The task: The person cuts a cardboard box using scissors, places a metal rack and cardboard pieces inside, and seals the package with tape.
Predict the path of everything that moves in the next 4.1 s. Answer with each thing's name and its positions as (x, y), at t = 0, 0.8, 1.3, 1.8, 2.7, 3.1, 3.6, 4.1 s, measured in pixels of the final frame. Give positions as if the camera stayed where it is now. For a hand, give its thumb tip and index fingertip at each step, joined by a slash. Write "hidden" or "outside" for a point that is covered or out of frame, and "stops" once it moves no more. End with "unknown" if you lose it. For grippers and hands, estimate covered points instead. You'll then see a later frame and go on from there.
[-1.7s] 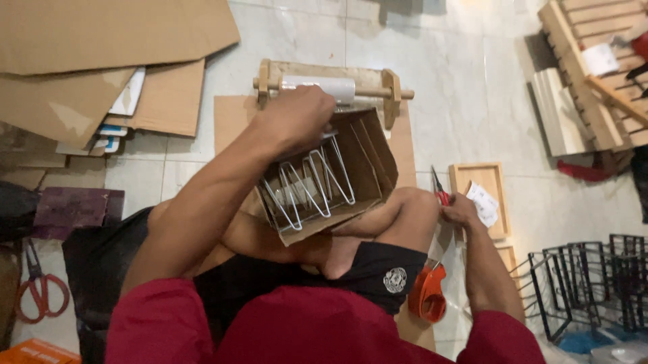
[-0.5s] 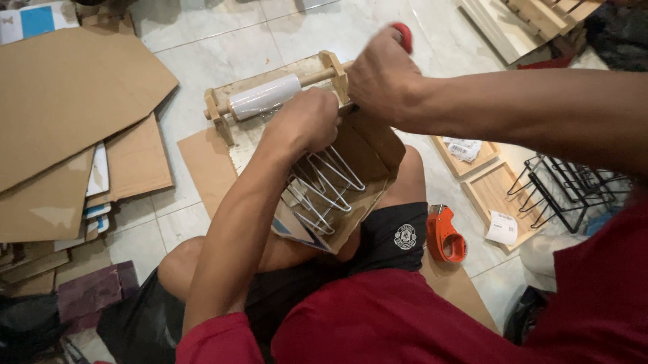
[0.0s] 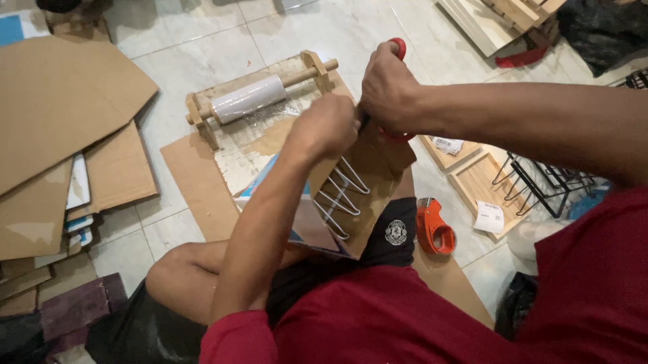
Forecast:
blue and white cardboard box with wire rack: (329, 187) (345, 182) (344, 190) (310, 189) (270, 179) (280, 170) (281, 168) (275, 162)
red-handled scissors: (388, 93) (390, 112) (387, 120) (377, 132) (381, 65) (332, 93) (325, 96) (340, 106)
left hand: (352, 124)/(342, 133) (351, 120)/(328, 136) (353, 133)/(331, 143) (327, 151)/(289, 142) (232, 148)/(239, 152) (269, 135)/(275, 140) (262, 131)/(265, 140) (239, 137)/(212, 103)
right hand: (390, 115)/(393, 92) (376, 112)/(390, 108) (375, 119)/(389, 118) (369, 146)/(388, 123) (364, 102)/(384, 48) (320, 116)/(338, 81) (316, 102)/(335, 90) (329, 114)/(345, 92)

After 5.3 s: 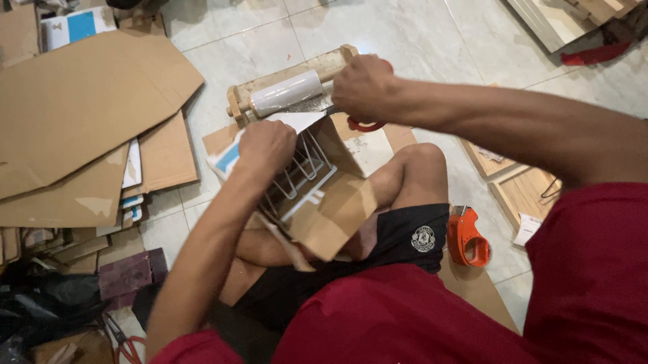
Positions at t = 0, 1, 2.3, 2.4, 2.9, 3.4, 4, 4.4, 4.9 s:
blue and white cardboard box with wire rack: (294, 182) (266, 185) (329, 148) (330, 151) (287, 153) (283, 144) (302, 173) (303, 157) (317, 152)
red-handled scissors: (352, 106) (372, 129) (392, 53) (394, 72) (385, 121) (456, 157) stops
left hand: (281, 135)/(280, 147) (215, 223)/(213, 221) (317, 129)/(320, 133) (314, 129)/(317, 134) (255, 162)/(256, 156) (223, 140)/(217, 134) (259, 238)/(244, 209) (313, 215)/(299, 212) (310, 204)/(301, 200)
right hand: (352, 96)/(366, 99) (368, 145)/(387, 123) (373, 65)/(381, 59) (377, 72)/(384, 70) (383, 136)/(395, 116) (456, 169)/(465, 166) (357, 214)/(363, 152) (308, 190)/(316, 174) (328, 173)/(346, 149)

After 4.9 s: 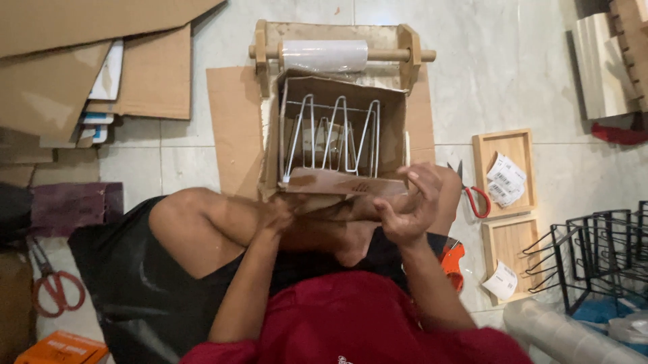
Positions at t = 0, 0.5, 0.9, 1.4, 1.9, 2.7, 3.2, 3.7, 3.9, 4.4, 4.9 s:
left hand: (313, 194)/(302, 184) (302, 187)/(291, 174) (304, 173)/(286, 155) (313, 156)/(280, 144) (312, 173)/(295, 172) (319, 180)/(304, 138) (310, 118)/(285, 100) (310, 112)/(303, 71) (309, 107)/(303, 71) (311, 117)/(315, 80) (323, 111)/(299, 75)
right hand: (375, 194)/(406, 175) (379, 192)/(394, 174) (383, 171)/(433, 147) (384, 161)/(434, 146) (393, 164)/(412, 145) (384, 164)/(403, 138) (382, 166)/(410, 130) (392, 137)/(398, 121) (391, 140)/(398, 118) (395, 129)/(402, 107) (375, 124)/(404, 95)

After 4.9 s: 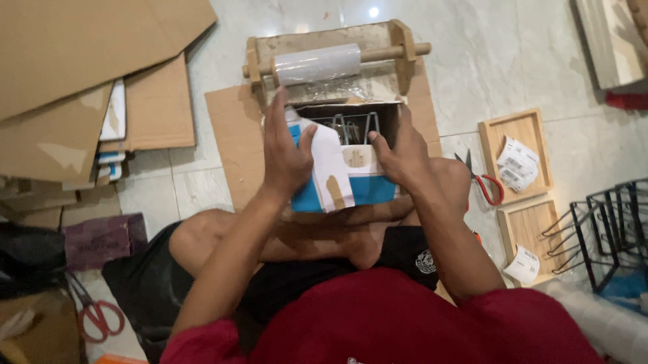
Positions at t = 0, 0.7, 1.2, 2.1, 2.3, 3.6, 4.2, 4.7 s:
blue and white cardboard box with wire rack: (340, 157) (339, 151) (347, 154) (355, 155) (360, 151) (349, 139) (350, 144) (353, 152)
orange tape dispenser: (477, 239) (477, 239) (477, 239) (477, 239) (477, 239) (477, 239) (470, 257) (468, 191)
left hand: (319, 130)/(290, 98) (364, 196)/(338, 146) (342, 150)/(331, 110) (339, 141)/(327, 104) (336, 141)/(321, 104) (339, 141)/(324, 100) (356, 191)/(341, 150) (356, 182)/(342, 149)
right hand: (372, 133)/(399, 99) (382, 135)/(407, 101) (395, 133)/(392, 98) (379, 147)/(397, 124) (388, 141)/(410, 114) (391, 153)/(394, 119) (454, 261)/(467, 268) (452, 205)/(447, 201)

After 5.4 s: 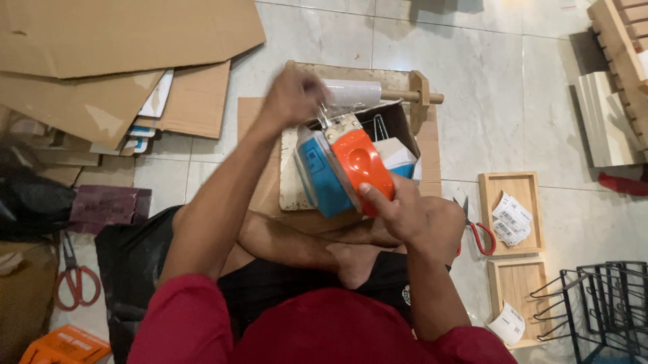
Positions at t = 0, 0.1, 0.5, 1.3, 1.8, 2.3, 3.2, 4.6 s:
blue and white cardboard box with wire rack: (354, 157) (354, 157) (366, 165) (381, 177) (373, 163) (369, 167) (363, 164) (368, 158)
orange tape dispenser: (359, 167) (373, 173) (389, 168) (395, 253) (429, 251) (366, 201) (370, 193) (396, 242)
left hand: (325, 97)/(326, 97) (302, 61)/(304, 60) (332, 142)/(342, 122) (348, 167)/(352, 138) (378, 229)/(388, 212) (313, 114)/(312, 124) (328, 136)/(328, 123) (356, 222)/(360, 172)
right hand: (366, 187)/(372, 194) (378, 188)/(388, 205) (381, 184)/(385, 199) (384, 260)/(390, 271) (407, 266)/(423, 263) (361, 208)/(371, 206) (372, 207)/(383, 217) (380, 250)/(396, 253)

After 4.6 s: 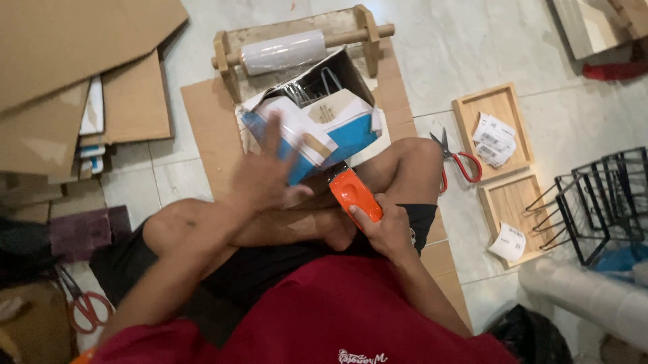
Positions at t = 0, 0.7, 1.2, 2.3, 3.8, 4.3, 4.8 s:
blue and white cardboard box with wire rack: (312, 116) (308, 120) (310, 119) (280, 116) (294, 142) (294, 138) (282, 137)
orange tape dispenser: (353, 196) (378, 229) (367, 207) (365, 88) (397, 173) (376, 187) (430, 157)
left hand: (314, 186)/(304, 134) (341, 192)/(348, 166) (231, 2)/(236, 0) (275, 185)/(259, 158) (283, 75)/(290, 71) (357, 199)/(356, 145) (326, 158)/(318, 132)
right hand: (350, 207)/(370, 206) (378, 256)/(397, 243) (374, 221)/(377, 218) (365, 121)/(371, 107) (409, 178)/(410, 182) (369, 195)/(388, 186) (420, 169)/(441, 171)

